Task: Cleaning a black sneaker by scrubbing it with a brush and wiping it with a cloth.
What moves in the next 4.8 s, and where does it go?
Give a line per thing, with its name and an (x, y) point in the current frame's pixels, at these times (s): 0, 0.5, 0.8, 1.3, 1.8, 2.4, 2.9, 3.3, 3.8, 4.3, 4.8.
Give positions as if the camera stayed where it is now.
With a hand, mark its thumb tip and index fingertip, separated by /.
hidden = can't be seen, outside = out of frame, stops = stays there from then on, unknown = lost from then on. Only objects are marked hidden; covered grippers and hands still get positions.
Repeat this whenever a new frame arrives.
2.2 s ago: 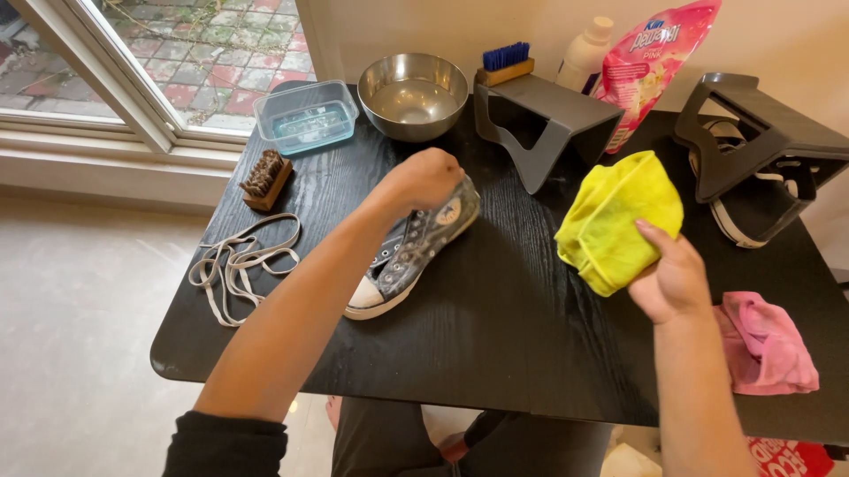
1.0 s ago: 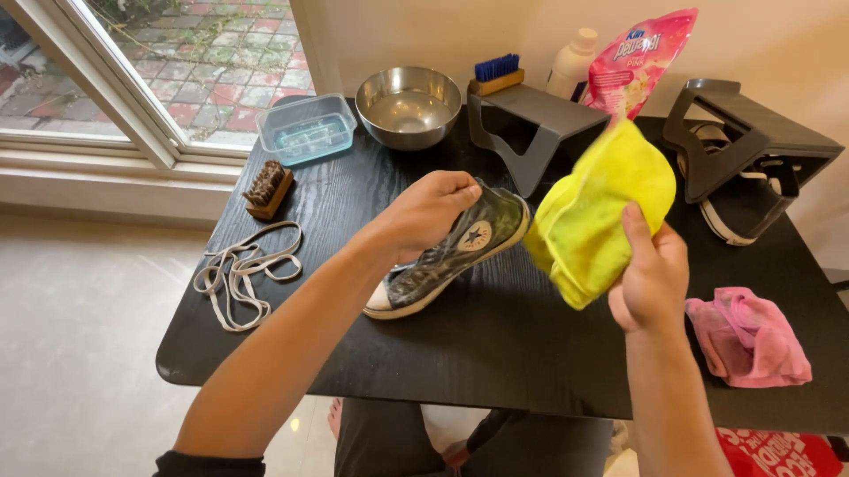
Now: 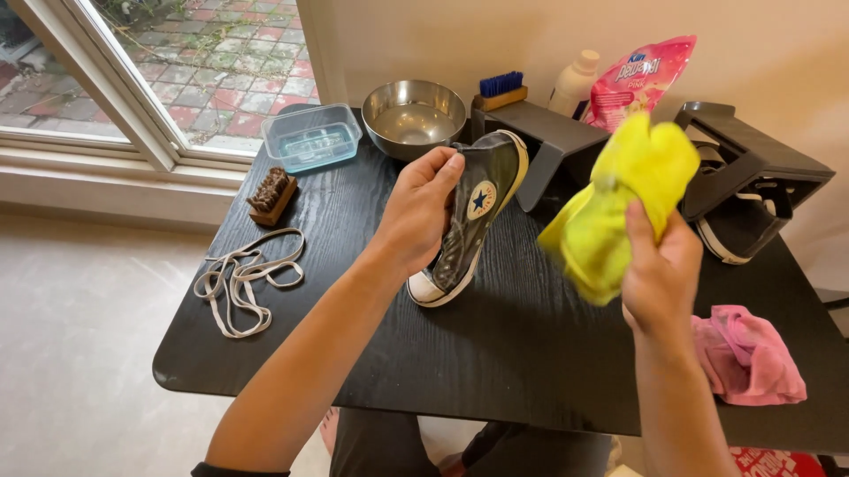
black high-top sneaker: (467, 225) (450, 204) (435, 207) (476, 266) (452, 234) (443, 227) (454, 236) (439, 228) (424, 247) (407, 236) (407, 234)
yellow cloth: (618, 205) (473, 234) (527, 306) (537, 175) (578, 229) (468, 243) (562, 204) (457, 283) (540, 319) (554, 303) (559, 302)
left hand: (459, 155)/(472, 172) (424, 149)/(437, 145) (414, 139)/(425, 142) (478, 197)/(486, 213) (425, 163)/(436, 166) (421, 169)/(430, 168) (432, 167)/(438, 169) (412, 162)/(418, 162) (396, 152)/(387, 147) (374, 176)/(398, 167) (385, 197)/(383, 191)
right hand: (634, 204)/(629, 191) (473, 274)/(457, 262) (556, 256)/(542, 269) (569, 206)/(538, 130) (612, 201)/(598, 177) (474, 290)/(444, 273) (595, 193)/(598, 143) (473, 308)/(442, 282) (563, 297)/(540, 267) (578, 278)/(568, 249) (588, 281)/(580, 253)

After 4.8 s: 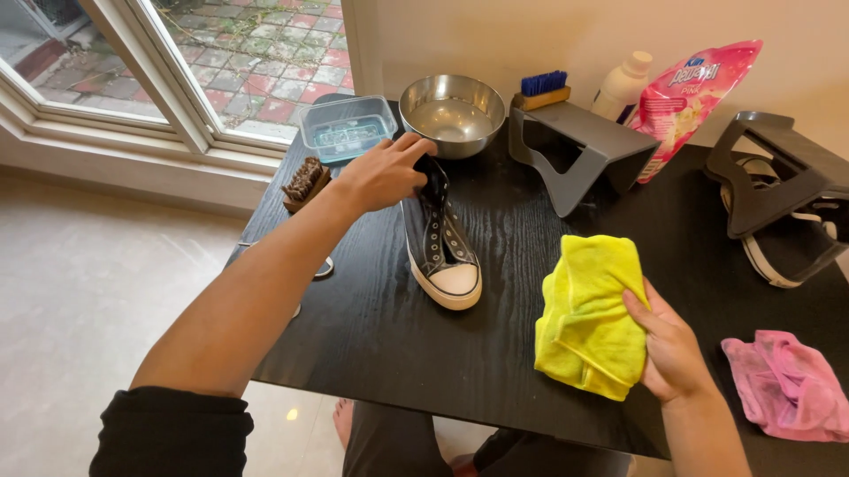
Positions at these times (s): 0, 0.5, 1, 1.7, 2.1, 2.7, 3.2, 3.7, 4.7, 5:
black high-top sneaker: (436, 233) (421, 296) (468, 281) (449, 286) (454, 298) (448, 301) (442, 323) (458, 286) (442, 303) (448, 301)
yellow cloth: (592, 315) (670, 297) (553, 263) (511, 334) (560, 271) (520, 332) (478, 300) (455, 343) (510, 264) (536, 296)
left hand: (418, 194)/(415, 188) (412, 270)/(384, 265) (456, 307)/(451, 302) (421, 368)/(410, 336) (428, 306)/(429, 318) (420, 307)/(423, 325) (438, 305)/(436, 319) (421, 295)/(407, 325) (363, 294)/(371, 307) (357, 267)/(363, 290)
right hand: (626, 297)/(617, 267) (717, 288)/(705, 269) (561, 252)/(557, 233) (493, 372)/(460, 336) (561, 267)/(558, 253) (550, 316)/(536, 298) (485, 338)/(462, 290) (434, 391)/(399, 370) (521, 297)/(485, 275) (583, 342)/(522, 318)

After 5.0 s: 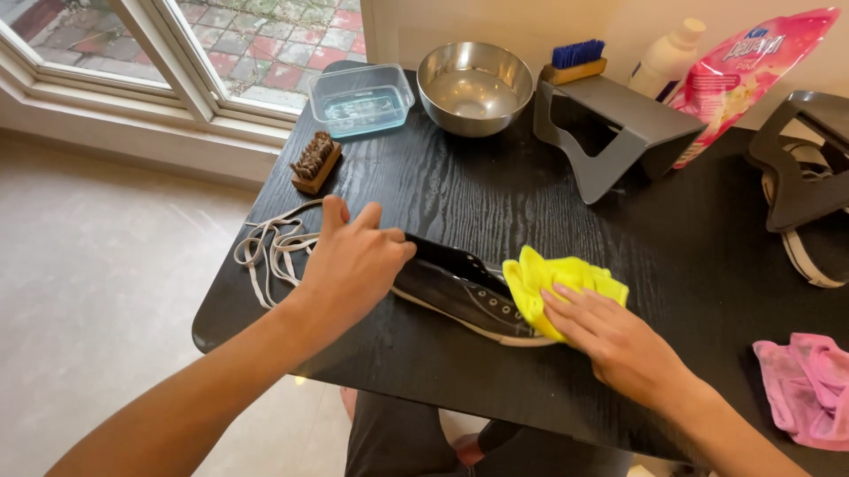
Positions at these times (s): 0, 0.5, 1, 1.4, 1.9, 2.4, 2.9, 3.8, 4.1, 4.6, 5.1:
black high-top sneaker: (467, 291) (499, 293) (507, 294) (492, 298) (450, 292) (447, 288) (449, 287) (448, 264) (446, 282) (440, 270) (449, 284)
yellow cloth: (560, 288) (542, 378) (659, 266) (517, 234) (548, 327) (562, 248) (504, 256) (492, 310) (585, 260) (492, 299) (613, 232)
left hand: (371, 253)/(377, 278) (530, 210)/(477, 227) (518, 207)/(484, 213) (497, 195)/(492, 209) (504, 216)/(488, 223) (494, 211)/(484, 225) (485, 203)/(485, 212) (480, 193)/(480, 210) (490, 213)/(487, 227) (486, 200)/(468, 215) (493, 222)/(494, 240)
right hand: (609, 338)/(545, 311) (588, 432)/(513, 410) (690, 262)/(694, 233) (528, 283)/(503, 253) (573, 309)/(545, 288) (597, 236)/(607, 205) (508, 294)/(481, 262) (482, 343)/(441, 322) (623, 247)/(628, 221) (495, 351)/(447, 312) (617, 244)/(626, 203)

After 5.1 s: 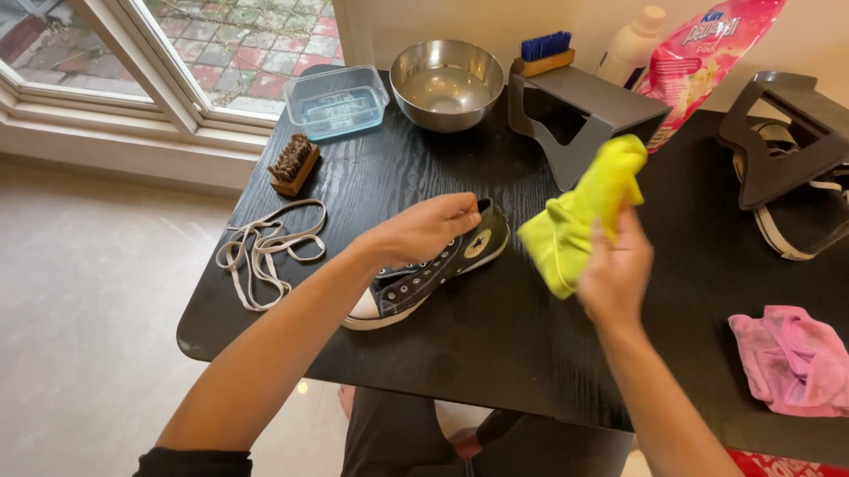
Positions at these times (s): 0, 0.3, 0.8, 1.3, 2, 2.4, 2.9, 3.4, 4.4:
black high-top sneaker: (427, 276) (423, 278) (431, 273) (433, 266) (424, 271) (432, 257) (430, 254) (401, 279) (441, 281)
yellow cloth: (584, 216) (508, 236) (491, 245) (509, 314) (486, 263) (515, 325) (540, 315) (644, 244) (515, 260)
left hand: (466, 212)/(469, 230) (469, 215)/(465, 234) (449, 179)/(453, 195) (459, 181)/(458, 198) (447, 178)/(452, 196) (431, 185)/(428, 203) (411, 170)/(406, 187) (365, 219)/(342, 231) (411, 266)/(412, 275)
right hand: (588, 228)/(594, 187) (523, 266)/(499, 234) (475, 274)/(462, 238) (524, 301)/(502, 265) (477, 298)/(445, 266) (564, 379)/(477, 343) (604, 336)/(541, 290) (667, 246)/(669, 212) (523, 301)/(501, 284)

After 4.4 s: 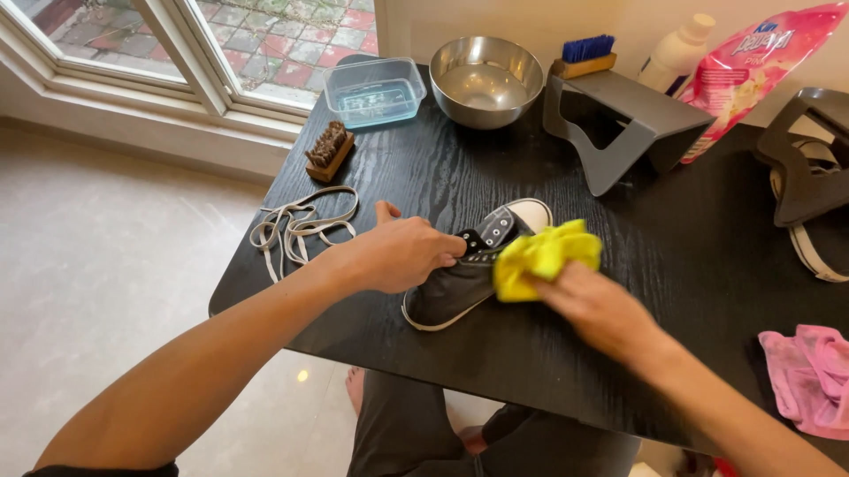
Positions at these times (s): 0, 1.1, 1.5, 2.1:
black high-top sneaker: (471, 272) (465, 262) (455, 256) (448, 259)
yellow cloth: (545, 257) (608, 237) (522, 288) (529, 281)
left hand: (443, 255)/(442, 264) (438, 261)/(431, 266) (406, 274)/(427, 269) (411, 267)/(423, 274)
right hand: (549, 299)/(529, 279) (640, 234)/(648, 189) (524, 339)/(475, 302) (508, 320)/(477, 276)

